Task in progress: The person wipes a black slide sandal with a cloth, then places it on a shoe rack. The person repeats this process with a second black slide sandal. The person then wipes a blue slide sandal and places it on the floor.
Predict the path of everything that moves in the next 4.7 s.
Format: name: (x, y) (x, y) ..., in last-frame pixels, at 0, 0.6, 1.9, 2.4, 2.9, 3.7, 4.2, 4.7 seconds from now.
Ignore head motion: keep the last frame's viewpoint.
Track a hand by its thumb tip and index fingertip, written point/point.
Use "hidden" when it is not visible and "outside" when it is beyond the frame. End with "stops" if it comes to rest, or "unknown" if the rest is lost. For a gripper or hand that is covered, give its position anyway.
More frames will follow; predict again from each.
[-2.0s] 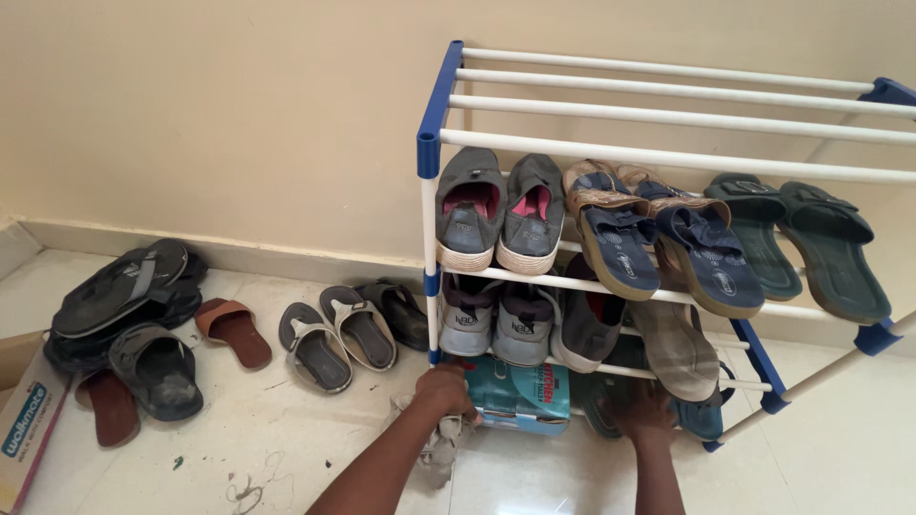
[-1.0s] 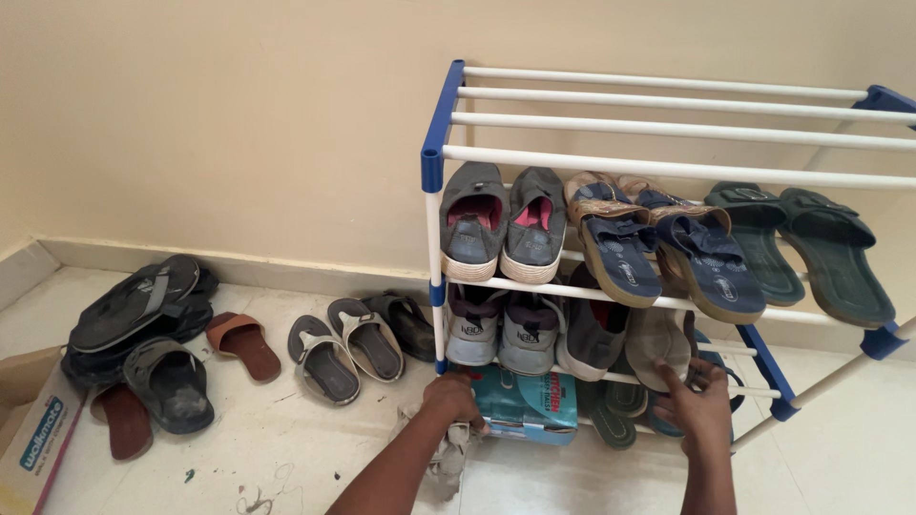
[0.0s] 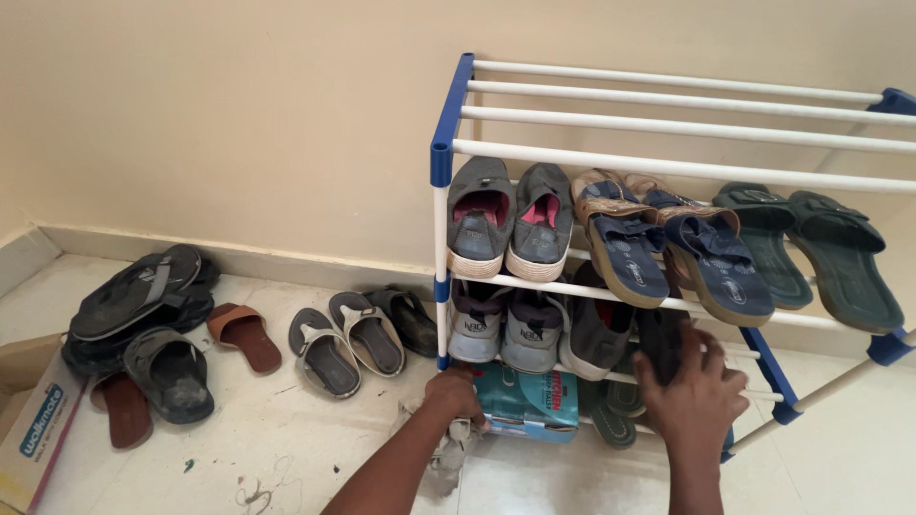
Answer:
dark grey slip-on shoe with white sole: (663, 338) (649, 347) (670, 353) (674, 349) (675, 345) (660, 349) (656, 347) (648, 354)
beige cleaning cloth: (447, 451) (450, 452) (454, 452) (450, 453) (455, 454) (454, 451) (452, 452) (433, 426)
left hand: (486, 431)/(464, 379) (488, 429)/(467, 382) (492, 429)/(469, 382) (489, 428)/(468, 384) (491, 429)/(470, 385) (492, 428)/(468, 388) (491, 427)/(469, 385) (432, 350)/(434, 363)
right hand: (637, 366)/(684, 334) (629, 336)/(640, 322) (681, 324)/(697, 310) (722, 337)/(727, 333) (693, 299)/(702, 263) (661, 381)/(663, 336) (656, 363)/(660, 317) (442, 411)/(456, 381)

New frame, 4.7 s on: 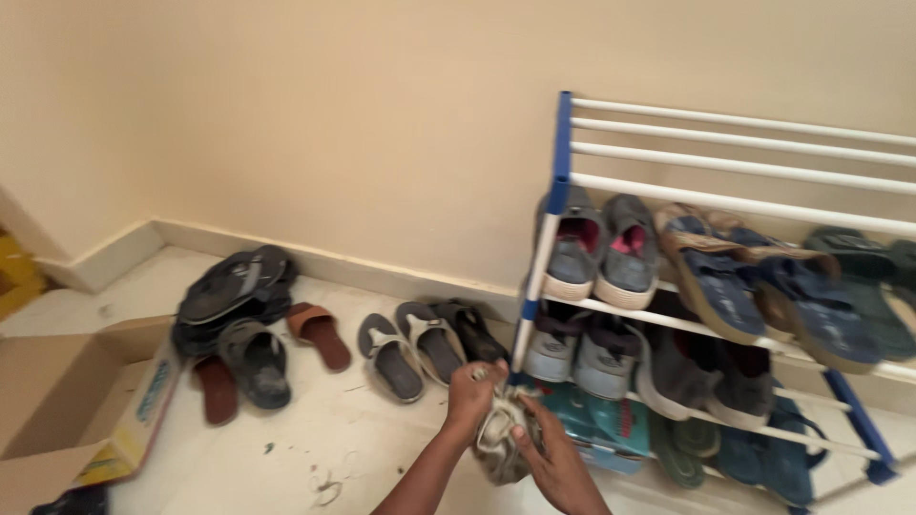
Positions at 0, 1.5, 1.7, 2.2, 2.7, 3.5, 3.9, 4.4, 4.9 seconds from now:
beige cleaning cloth: (504, 436) (439, 352) (445, 358) (414, 342) (442, 367) (427, 324) (486, 242) (482, 340) (424, 296)
black slide sandal with buckle straps: (255, 363) (249, 358) (251, 354) (331, 297) (396, 306) (405, 292) (399, 304) (375, 322) (391, 317)
left hand: (506, 363)/(504, 376) (275, 376)/(266, 395) (272, 370)/(267, 379) (349, 345)/(346, 335) (363, 317)/(409, 313) (361, 313)/(409, 307) (348, 308)/(408, 299) (328, 323)/(407, 324) (365, 324)/(414, 327)
right hand: (517, 422)/(527, 395) (429, 379)/(436, 339) (435, 385)/(443, 343) (416, 332)/(436, 313) (421, 370)/(441, 334) (412, 347)/(425, 316) (484, 260)/(501, 227) (488, 326)/(497, 303) (418, 311)/(418, 269)

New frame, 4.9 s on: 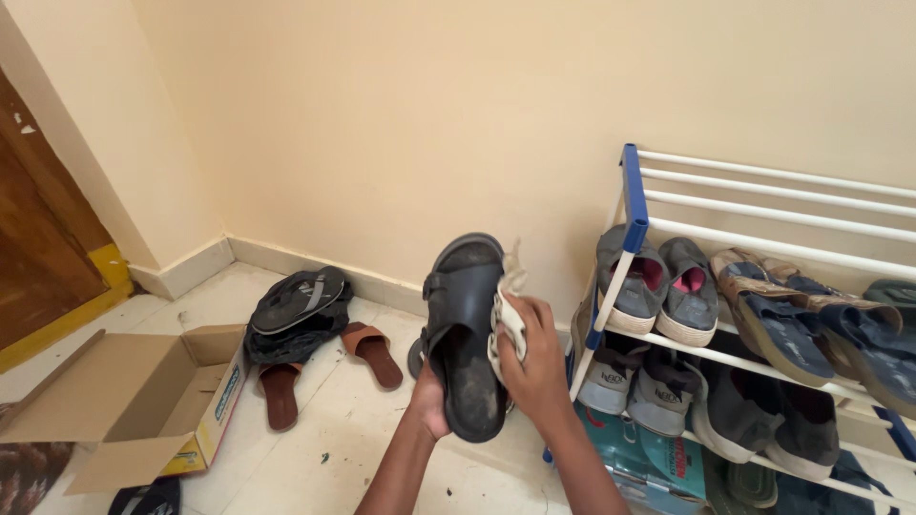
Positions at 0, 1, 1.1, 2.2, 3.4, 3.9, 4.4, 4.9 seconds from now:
beige cleaning cloth: (508, 318) (528, 399) (542, 412) (564, 270) (528, 300) (576, 332) (592, 268) (554, 309)
black slide sandal with buckle straps: (467, 335) (485, 330) (494, 334) (505, 364) (498, 381) (512, 393) (505, 371) (507, 385)
left hand: (439, 339)/(482, 346) (436, 326)/(500, 335) (444, 328)/(502, 332) (473, 361)/(482, 353) (460, 365)/(490, 374) (479, 372)/(500, 386) (464, 360)/(490, 374) (478, 368)/(496, 377)
right hand: (503, 330)/(505, 293) (524, 421)/(527, 380) (546, 420)/(548, 383) (557, 280)/(568, 249) (520, 323)/(517, 290) (572, 339)/(539, 314) (585, 297)/(610, 280) (537, 319)/(549, 288)

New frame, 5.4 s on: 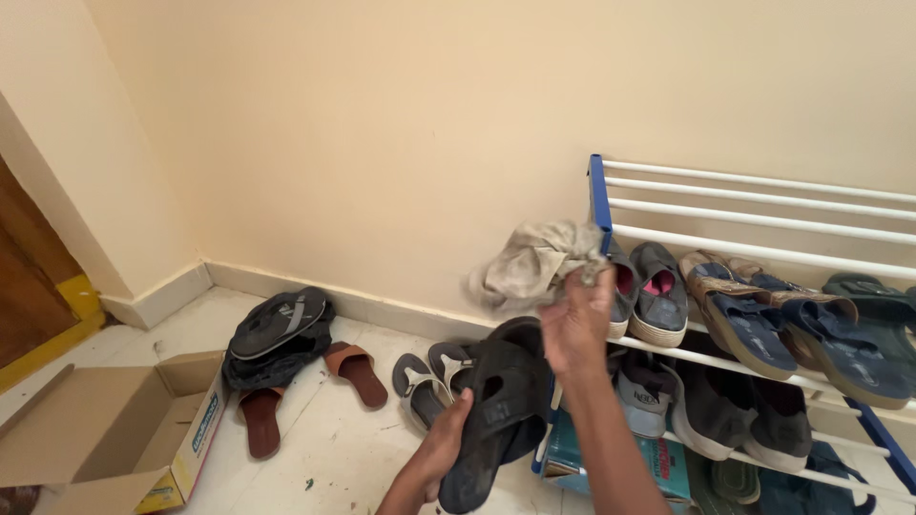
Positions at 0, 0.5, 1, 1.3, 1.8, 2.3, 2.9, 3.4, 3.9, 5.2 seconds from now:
beige cleaning cloth: (537, 265) (565, 384) (529, 414) (501, 405) (509, 405) (545, 358) (522, 313) (499, 392) (496, 374) (514, 418)
black slide sandal with buckle straps: (499, 408) (459, 364) (496, 360) (497, 358) (495, 337) (501, 343) (503, 331) (471, 302) (472, 305) (438, 318)
left hand: (466, 384)/(482, 398) (416, 356)/(463, 359) (451, 367)/(478, 380) (461, 355)/(485, 367) (447, 342)/(490, 349) (464, 349)/(468, 347) (462, 332)/(479, 330) (421, 313)/(467, 308) (427, 309)/(472, 312) (408, 309)/(454, 305)
right hand: (568, 267)/(581, 254) (579, 374)/(612, 358) (499, 368)/(499, 359) (503, 359)/(493, 338) (473, 458)/(488, 388) (487, 354)/(490, 331) (489, 336)/(495, 317) (508, 433)/(497, 408) (466, 442)/(477, 375) (505, 449)/(506, 415)

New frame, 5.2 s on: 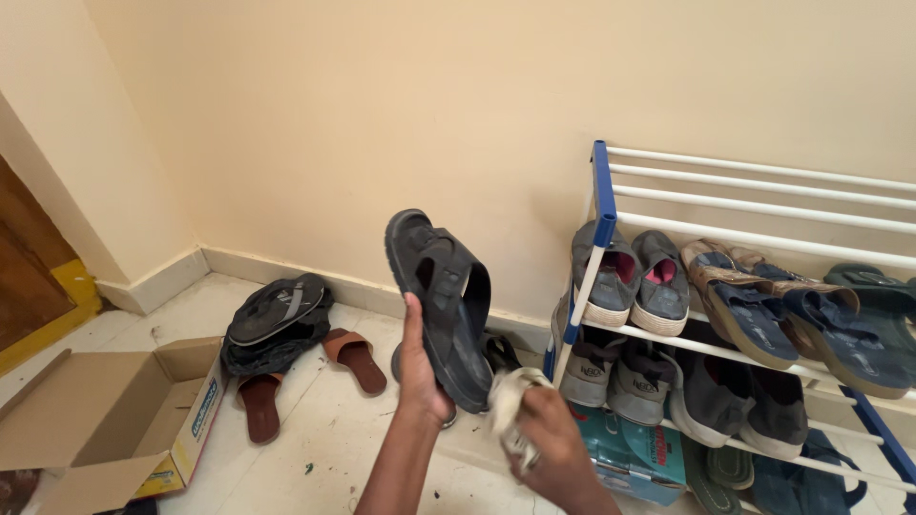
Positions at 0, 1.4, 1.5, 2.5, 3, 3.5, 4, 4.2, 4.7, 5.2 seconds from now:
beige cleaning cloth: (515, 409) (511, 401) (506, 395) (503, 364) (555, 397) (497, 426) (622, 293) (591, 294) (619, 309) (596, 305)
black slide sandal with buckle straps: (441, 308) (449, 310) (446, 303) (493, 280) (488, 303) (482, 305) (507, 349) (508, 346) (520, 346) (531, 361)
left hand: (411, 298)/(457, 295) (405, 300)/(454, 290) (402, 302)/(453, 289) (492, 337)/(474, 287) (480, 340)/(474, 299) (500, 367)/(474, 313) (494, 414)/(478, 332) (498, 415)/(479, 326) (502, 414)/(493, 334) (494, 408)/(512, 316)
right hand: (506, 440)/(507, 406) (473, 425)/(507, 341) (461, 441)/(508, 345) (470, 431)/(495, 364) (545, 399)/(552, 344) (504, 463)/(497, 417) (625, 285)/(639, 255) (570, 296)/(580, 270) (606, 291)/(608, 271) (555, 305)/(571, 294)

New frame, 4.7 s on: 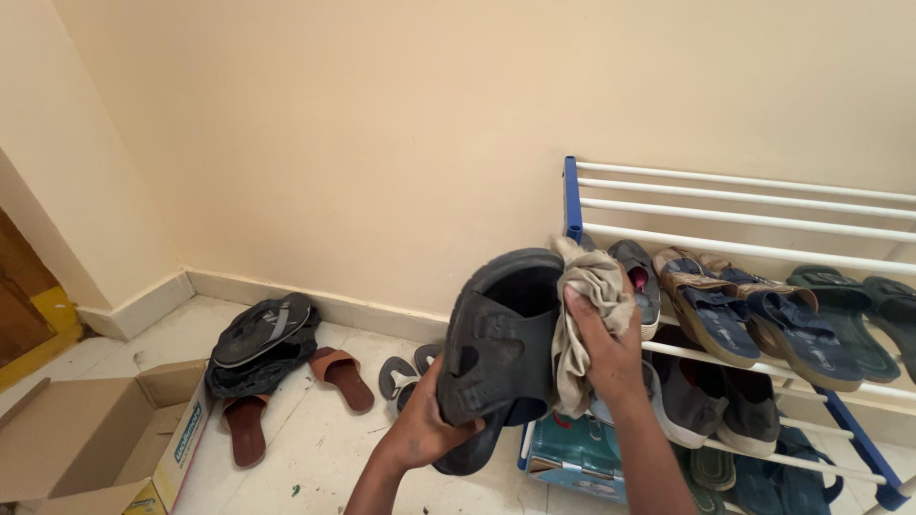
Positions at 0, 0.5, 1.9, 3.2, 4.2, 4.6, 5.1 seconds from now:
beige cleaning cloth: (590, 315) (564, 312) (601, 309) (494, 370) (465, 257) (470, 413) (488, 249)
black slide sandal with buckle straps: (498, 355) (507, 369) (530, 379) (466, 312) (468, 373) (411, 335) (456, 351)
left hand: (483, 423)/(472, 345) (473, 417)/(488, 326) (490, 435)/(506, 345) (461, 337)/(478, 324) (427, 345)/(469, 344) (371, 344)/(417, 333) (425, 352)/(459, 340)
right hand: (576, 298)/(578, 278) (526, 313)/(541, 302) (618, 269)/(608, 275) (478, 375)/(511, 338) (456, 291)/(459, 242) (474, 467)/(464, 420) (489, 258)/(490, 220)

